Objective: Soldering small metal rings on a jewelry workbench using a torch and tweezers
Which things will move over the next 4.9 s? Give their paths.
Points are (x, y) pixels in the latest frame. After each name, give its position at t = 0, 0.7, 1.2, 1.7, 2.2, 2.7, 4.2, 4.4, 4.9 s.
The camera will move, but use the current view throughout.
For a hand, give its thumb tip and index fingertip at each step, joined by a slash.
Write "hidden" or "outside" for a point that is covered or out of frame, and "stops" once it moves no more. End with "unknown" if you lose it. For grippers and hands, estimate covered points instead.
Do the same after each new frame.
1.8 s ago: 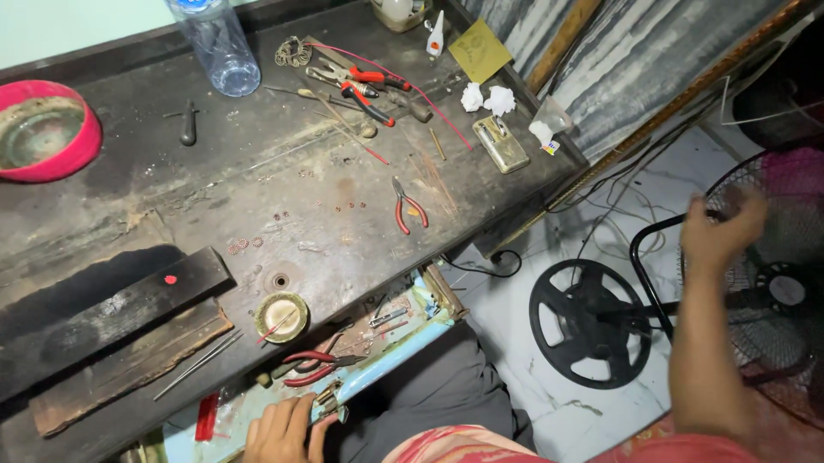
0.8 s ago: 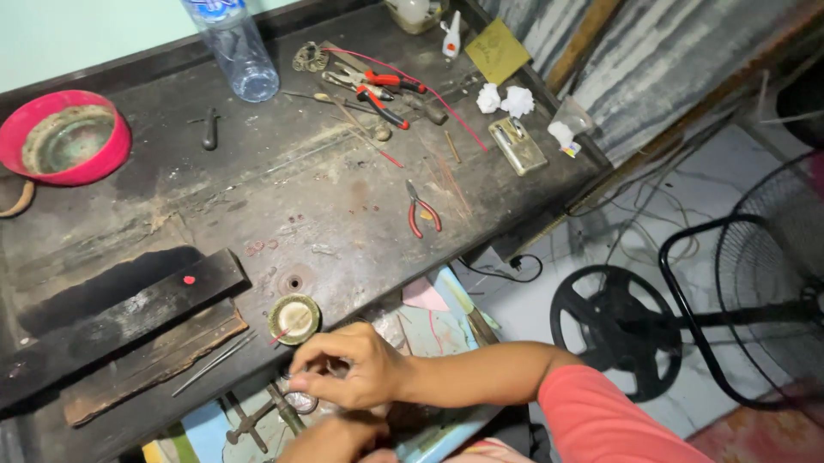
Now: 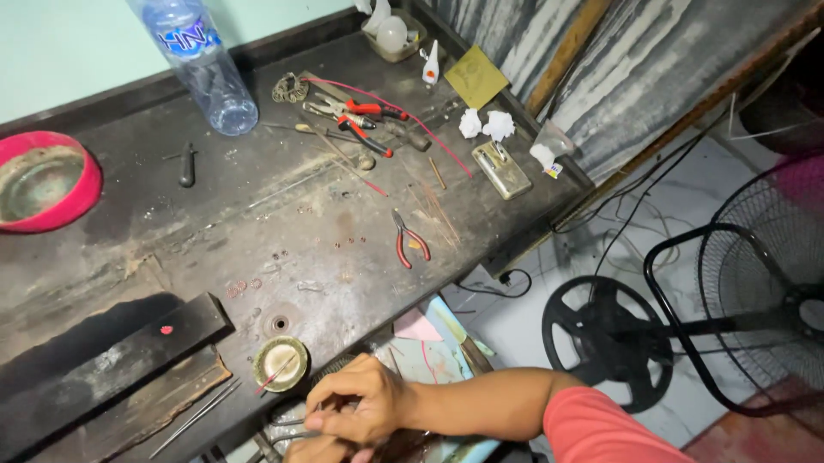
metal tweezers: (197, 417) (197, 417) (190, 423) (129, 395) (152, 380) (150, 388) (249, 298) (251, 297) (232, 314)
small beaded metal ring: (166, 331) (166, 331) (166, 331) (166, 331) (166, 331) (170, 337) (261, 266) stops
left hand: (356, 456)/(357, 421) (261, 441)/(265, 446) (177, 437)/(170, 438) (121, 412)/(123, 411) (141, 402)/(145, 402) (137, 406)/(143, 408) (244, 300)/(245, 309) (248, 298)/(248, 308) (235, 323)/(237, 326)
right hand: (307, 423)/(310, 414) (327, 361)/(324, 373) (346, 325)/(338, 339) (332, 321)/(327, 334) (323, 327)/(320, 340) (323, 326)/(320, 340) (322, 331)/(316, 342) stops

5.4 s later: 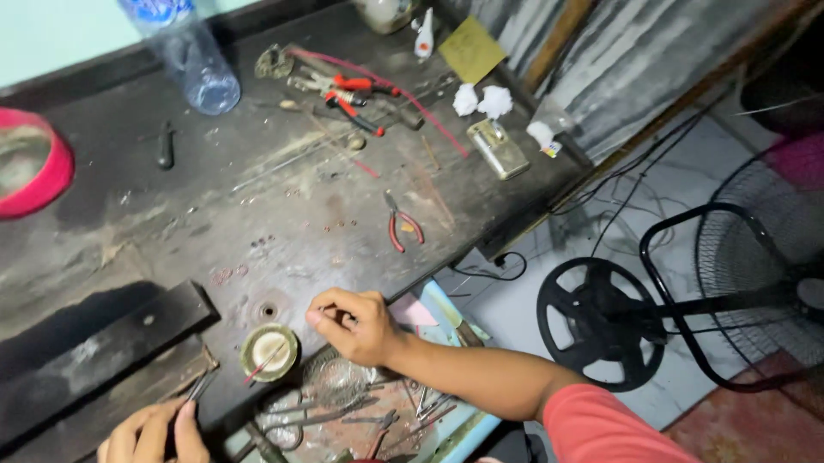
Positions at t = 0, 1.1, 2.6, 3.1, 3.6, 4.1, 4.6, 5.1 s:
small copper beaded ring: (327, 228) (327, 228) (327, 228) (327, 228) (321, 237) (315, 331) (303, 337) (304, 337)
left hand: (183, 402)/(182, 401) (210, 407)/(200, 399) (235, 404)/(221, 391) (237, 403)/(225, 392) (240, 399)/(233, 392) (233, 396)/(235, 398) (238, 397)/(238, 402) (242, 395)/(242, 403)
right hand: (313, 314)/(315, 317) (329, 287)/(329, 287) (341, 262)/(347, 229) (335, 247)/(320, 205) (317, 247)/(308, 222) (309, 337)/(306, 321) (295, 340)/(296, 335) (295, 343)/(297, 334)

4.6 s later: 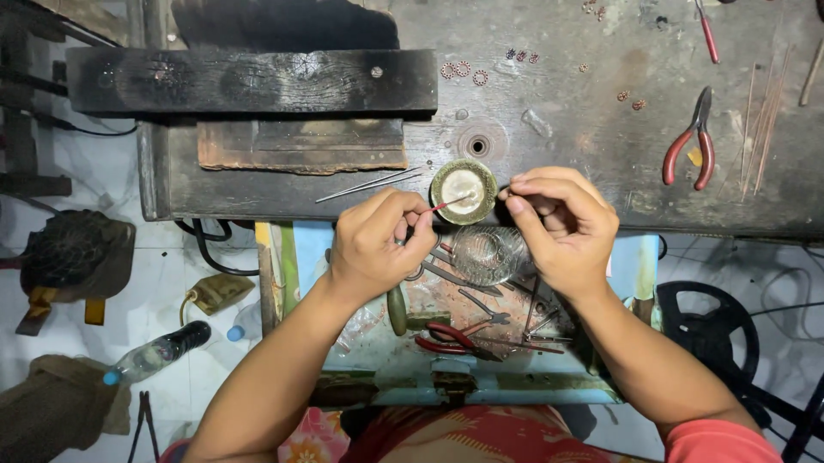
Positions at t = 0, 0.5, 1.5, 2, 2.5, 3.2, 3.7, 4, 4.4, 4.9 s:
thin red-handled applicator: (445, 205) (448, 207) (463, 214) (468, 213) (469, 213) (467, 215) (457, 213) (448, 205) stops
left hand: (425, 211)/(425, 217) (432, 213)/(429, 221) (442, 220)/(442, 225) (447, 220)/(446, 224) (447, 220)/(447, 225) (447, 219)/(449, 224) (436, 218)/(438, 220) (429, 208)/(428, 217) stops
right hand: (512, 195)/(517, 191) (507, 197)/(517, 189) (503, 210)/(524, 181) (502, 210)/(522, 182) (503, 211)/(521, 184) (503, 212)/(521, 184) (504, 209)/(519, 188) (497, 204)/(506, 201) (504, 203)/(514, 196) (505, 207)/(518, 184)

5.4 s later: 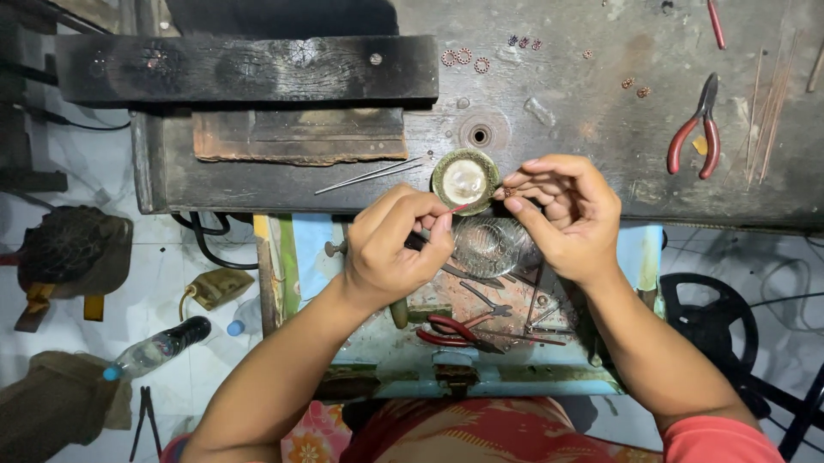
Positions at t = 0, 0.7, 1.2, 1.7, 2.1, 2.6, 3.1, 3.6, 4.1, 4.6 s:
thin red-handled applicator: (466, 206) (469, 206) (468, 206) (470, 209) (469, 209) (457, 207) (449, 197) stops
left hand: (444, 210)/(446, 216) (448, 210)/(450, 212) (448, 211)/(451, 213) (449, 214)/(454, 217) (449, 215)/(453, 218) (437, 212)/(437, 214) (428, 202)/(425, 211) (434, 205)/(432, 213) stops
right hand: (510, 202)/(528, 170) (509, 202)/(528, 169) (508, 203)/(527, 169) (509, 203)/(527, 170) (511, 203)/(528, 170) (513, 202)/(528, 172) (504, 193)/(515, 185) stops

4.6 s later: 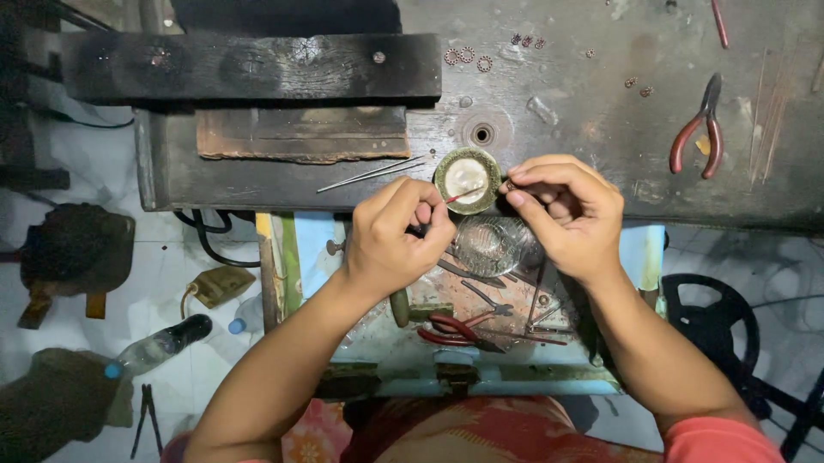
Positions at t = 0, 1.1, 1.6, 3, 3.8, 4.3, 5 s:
thin red-handled applicator: (457, 197) (470, 207) (469, 206) (455, 197) (470, 205) stops
left hand: (437, 203)/(434, 212) (449, 212)/(448, 219) (451, 211)/(450, 218) (434, 205)/(431, 213) (449, 210)/(449, 215) (453, 212)/(452, 217) (452, 214)/(454, 220)

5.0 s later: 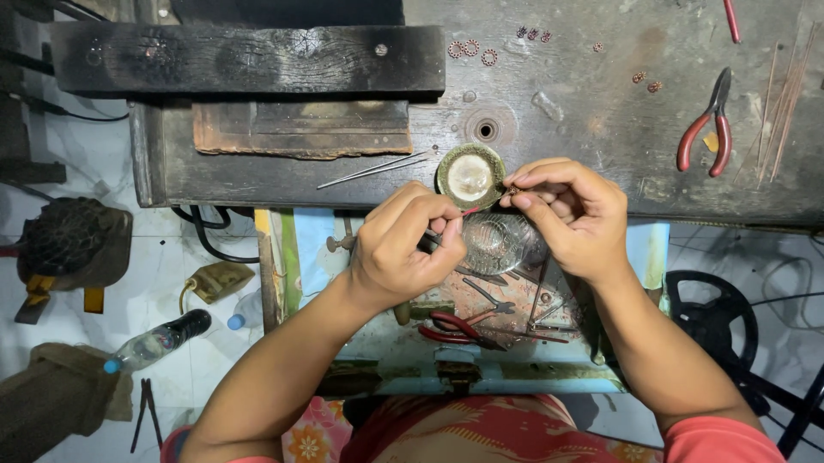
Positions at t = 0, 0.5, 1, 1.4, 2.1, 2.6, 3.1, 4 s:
thin red-handled applicator: (475, 208) (475, 207) (461, 200) (455, 187) stops
small copper beaded ring: (511, 190) (512, 191) (516, 191) (516, 190) (521, 174) (573, 140) (589, 50) (387, 37)
left hand: (456, 212)/(459, 217) (452, 212)/(454, 217) (441, 205)/(441, 211) (432, 196)/(432, 202) (466, 226)/(456, 209) (506, 286)/(503, 273) (505, 286)/(496, 278) (491, 259)/(456, 260)
right hand: (510, 191)/(517, 189) (509, 192)/(516, 190) (516, 194)/(521, 188) (515, 197)/(523, 186) (527, 188)/(529, 169) (577, 153)/(577, 136) (596, 67)/(595, 43) (403, 38)/(391, 33)

